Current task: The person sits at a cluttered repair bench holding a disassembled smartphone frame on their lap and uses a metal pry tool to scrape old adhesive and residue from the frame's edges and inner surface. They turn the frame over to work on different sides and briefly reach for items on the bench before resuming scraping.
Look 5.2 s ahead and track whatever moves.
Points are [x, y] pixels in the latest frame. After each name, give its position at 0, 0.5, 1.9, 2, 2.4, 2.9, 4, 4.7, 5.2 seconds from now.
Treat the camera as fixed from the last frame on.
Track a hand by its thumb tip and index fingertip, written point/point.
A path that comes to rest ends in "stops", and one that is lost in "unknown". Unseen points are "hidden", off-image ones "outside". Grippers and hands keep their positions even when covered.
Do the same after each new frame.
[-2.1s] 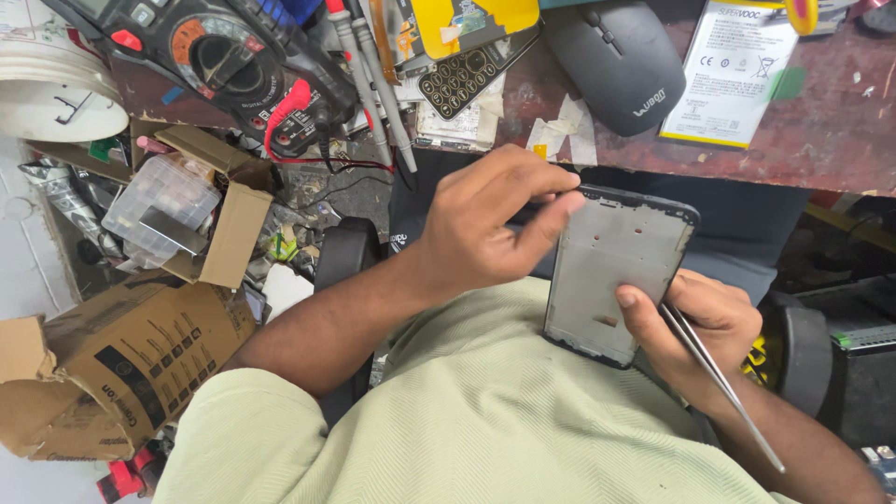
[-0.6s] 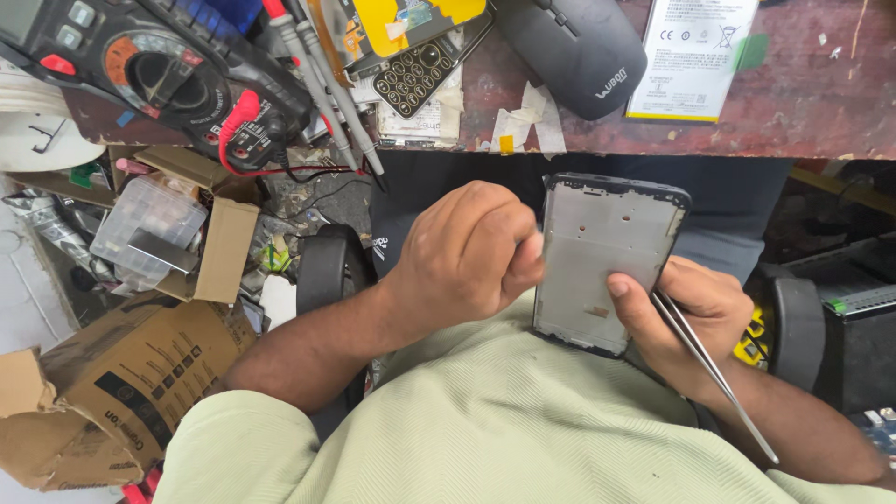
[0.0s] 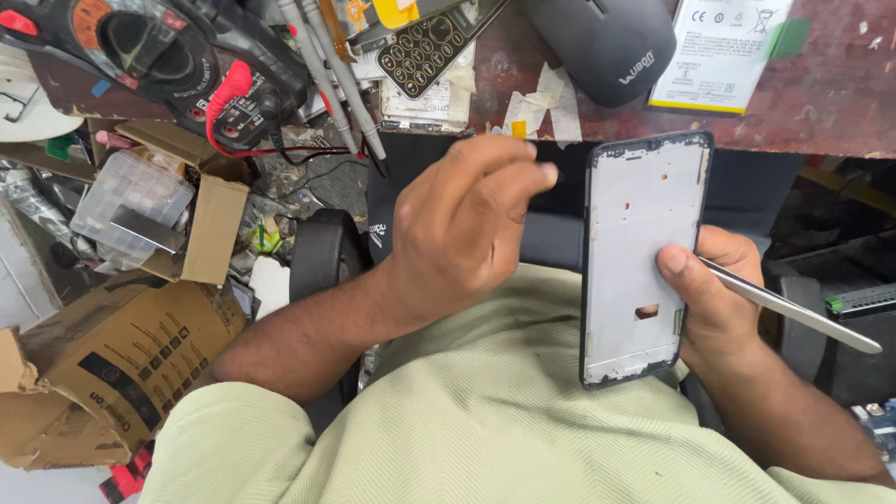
gray smartphone frame: [643, 258] [609, 274] [611, 277] [614, 280] [608, 278] [600, 286] [582, 309] stops
metal tweezers (pry tool): [784, 305] [773, 328] [783, 317] [783, 318] [777, 327] [770, 330] [748, 382] [744, 372] [742, 365]
left hand: [540, 177]/[537, 169] [538, 195]/[540, 186] [536, 180]/[531, 184] [520, 168]/[511, 181] [552, 206]/[554, 197] [563, 207]/[547, 207] [585, 231]/[527, 243] [563, 206]/[528, 215] [562, 229]/[560, 214]
right hand: [672, 254]/[645, 250] [637, 279]/[625, 263] [647, 282]/[636, 271] [645, 282]/[633, 271] [635, 286]/[628, 282] [625, 291]/[617, 277] [596, 322]/[602, 320] [595, 320]/[606, 321] [594, 321]/[601, 315]

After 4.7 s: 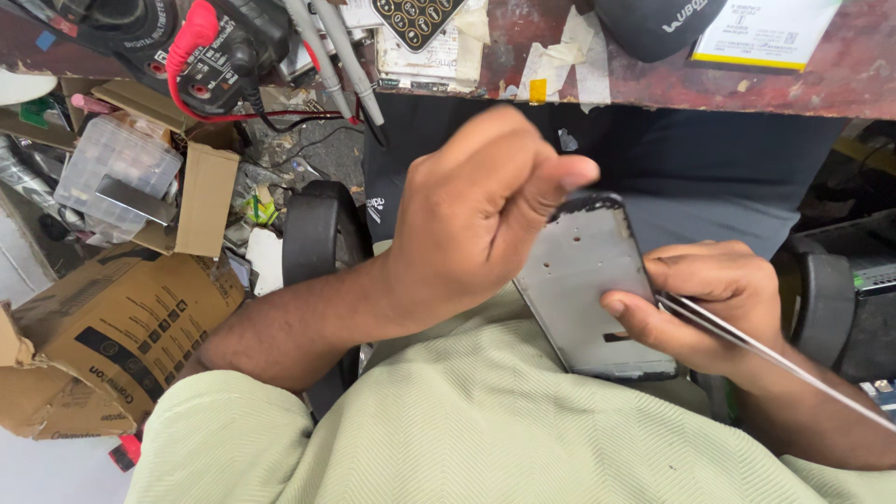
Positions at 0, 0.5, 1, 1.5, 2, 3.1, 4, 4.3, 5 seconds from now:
gray smartphone frame: [591, 287] [594, 288] [593, 288] [590, 289] [591, 295] [702, 170] [737, 238] [734, 239] [731, 255]
metal tweezers (pry tool): [773, 360] [770, 353] [771, 350] [768, 351] [768, 356] [737, 314] [816, 374] [827, 366] [839, 342]
left hand: [589, 181]/[546, 190] [585, 207]/[583, 189] [574, 209]/[577, 190] [564, 165]/[564, 161] [592, 216]/[562, 215] [520, 127]/[533, 109] [571, 197]/[556, 191] [559, 199]/[543, 208] [587, 225]/[527, 239]
right hand: [611, 302]/[622, 304] [609, 303]/[616, 297] [611, 303]/[615, 294] [611, 305]/[619, 301] [607, 311]/[617, 301] [667, 270]/[645, 222] [714, 275]/[668, 227] [720, 283]/[673, 226] [732, 293]/[721, 233]

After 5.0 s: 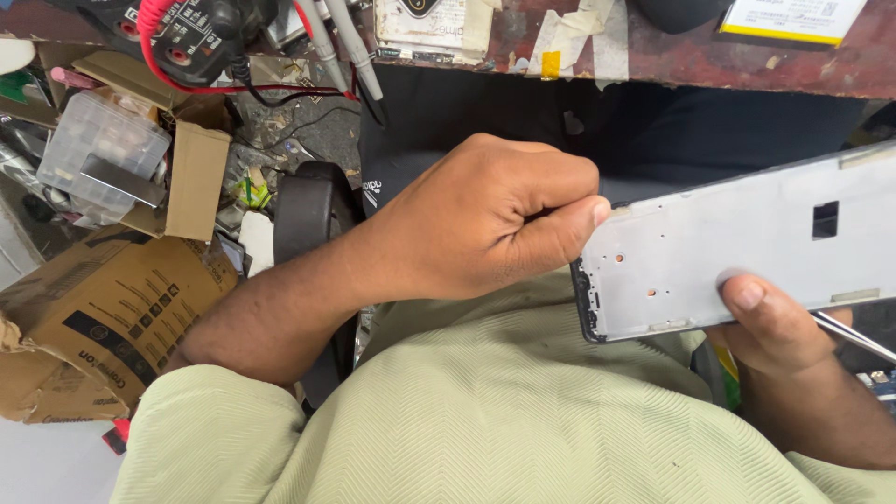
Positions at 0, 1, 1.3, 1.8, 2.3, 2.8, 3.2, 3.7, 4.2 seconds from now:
gray smartphone frame: [749, 245] [745, 241] [743, 238] [739, 229] [726, 227] stops
metal tweezers (pry tool): [854, 336] [850, 333] [845, 335] [843, 324] [834, 320] [835, 312] [832, 313] stops
left hand: [600, 211]/[534, 226] [619, 204]/[557, 236] [596, 226]/[555, 236] [578, 223]/[554, 227] [593, 217]/[533, 236] [558, 225]/[540, 235] [595, 211]/[524, 233] [585, 217]/[533, 239] [566, 210]/[524, 227]
right hand: [744, 285]/[734, 222] [749, 284]/[731, 228] [738, 286]/[704, 228] [736, 276]/[688, 224] [718, 273]/[711, 210] [732, 269]/[730, 200] [725, 269]/[711, 218] stops

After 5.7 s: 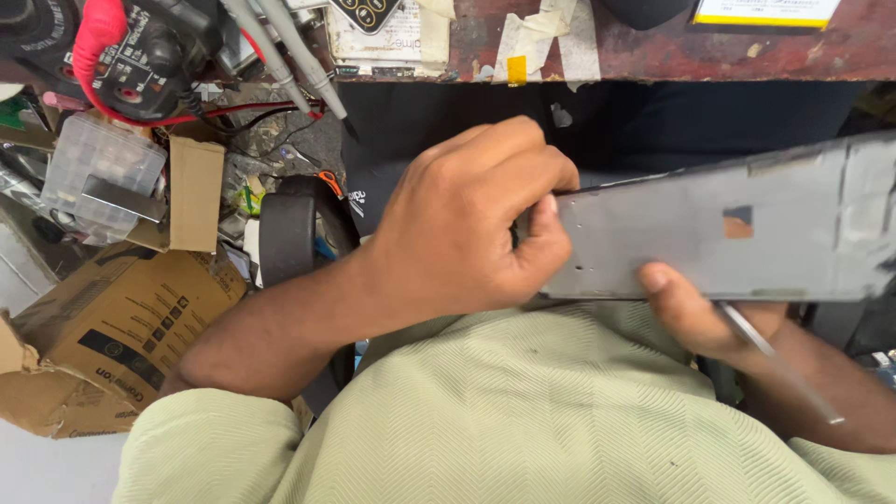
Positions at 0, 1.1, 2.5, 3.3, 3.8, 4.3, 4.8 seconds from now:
gray smartphone frame: [707, 231] [673, 318] [634, 191] [879, 46] outside outside outside
metal tweezers (pry tool): [774, 358] [670, 392] [655, 297] outside outside outside outside
white phone battery with yellow edges: [764, 11] [764, 11] [764, 11] [764, 11] outside hidden hidden
black wireless mouse: [644, 11] [644, 11] [644, 11] [644, 11] [644, 11] [644, 11] outside
left hand: [554, 206]/[549, 196] [543, 260]/[537, 242] [521, 180]/[535, 171] [757, 112]/[757, 99] [711, 87]/outside unknown
right hand: [647, 275]/[663, 223] [578, 309]/[581, 297] [587, 216]/[580, 207] outside/[874, 30] outside outside outside

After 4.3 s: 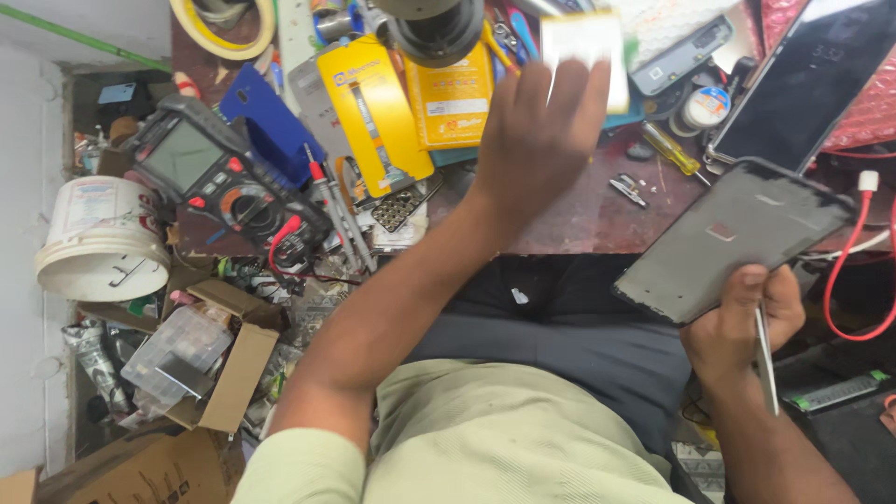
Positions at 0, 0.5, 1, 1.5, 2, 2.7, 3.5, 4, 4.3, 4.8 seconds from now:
gray smartphone frame: [731, 241] [698, 247] [671, 242] [577, 266] [580, 235] [548, 199] stops
metal tweezers (pry tool): [764, 357] [750, 350] [756, 337] [688, 303] [690, 245] [674, 289] [683, 276] [675, 277] [674, 276] [674, 290]
white phone battery with yellow edges: [584, 63] [557, 34] [557, 34] hidden hidden hidden hidden hidden hidden hidden
black wireless mouse: [454, 189] [472, 214] [494, 233] [354, 93] [326, 115] stops
left hand: [582, 105]/[599, 56] [502, 259]/[534, 188] [495, 263]/[527, 219] [374, 126]/[368, 80] [552, 244]/[551, 192] [519, 209]/[513, 173] [523, 213]/[510, 175] stops
right hand: [756, 275]/[725, 257] [723, 275]/[697, 259] [707, 251]/[684, 250] [602, 262]/[586, 253] [590, 228]/[588, 199] [633, 268]/[643, 240] [650, 237]/[659, 229] [639, 234]/[649, 229] [637, 233]/[647, 227] [637, 242]/[647, 241]

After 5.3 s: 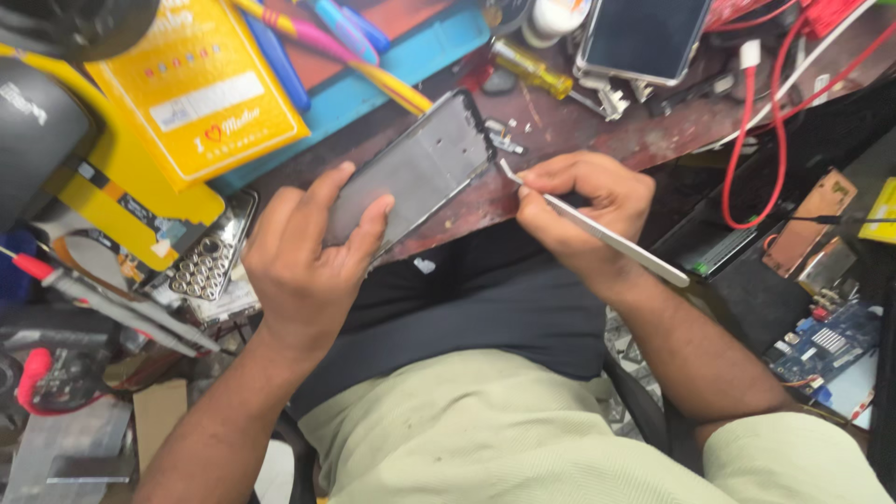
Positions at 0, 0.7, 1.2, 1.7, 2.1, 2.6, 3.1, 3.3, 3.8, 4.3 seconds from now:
metal tweezers (pry tool): [595, 228] [580, 237] [567, 243] [573, 239] [573, 238] [574, 239] [564, 239] [566, 233] outside outside
right hand: [529, 188]/[537, 184] [521, 202]/[531, 196] [510, 203]/[518, 200] [516, 190]/[523, 188] [520, 187]/[527, 185] [521, 192]/[528, 192] [512, 197]/[520, 194] [514, 184]/[523, 180] outside outside

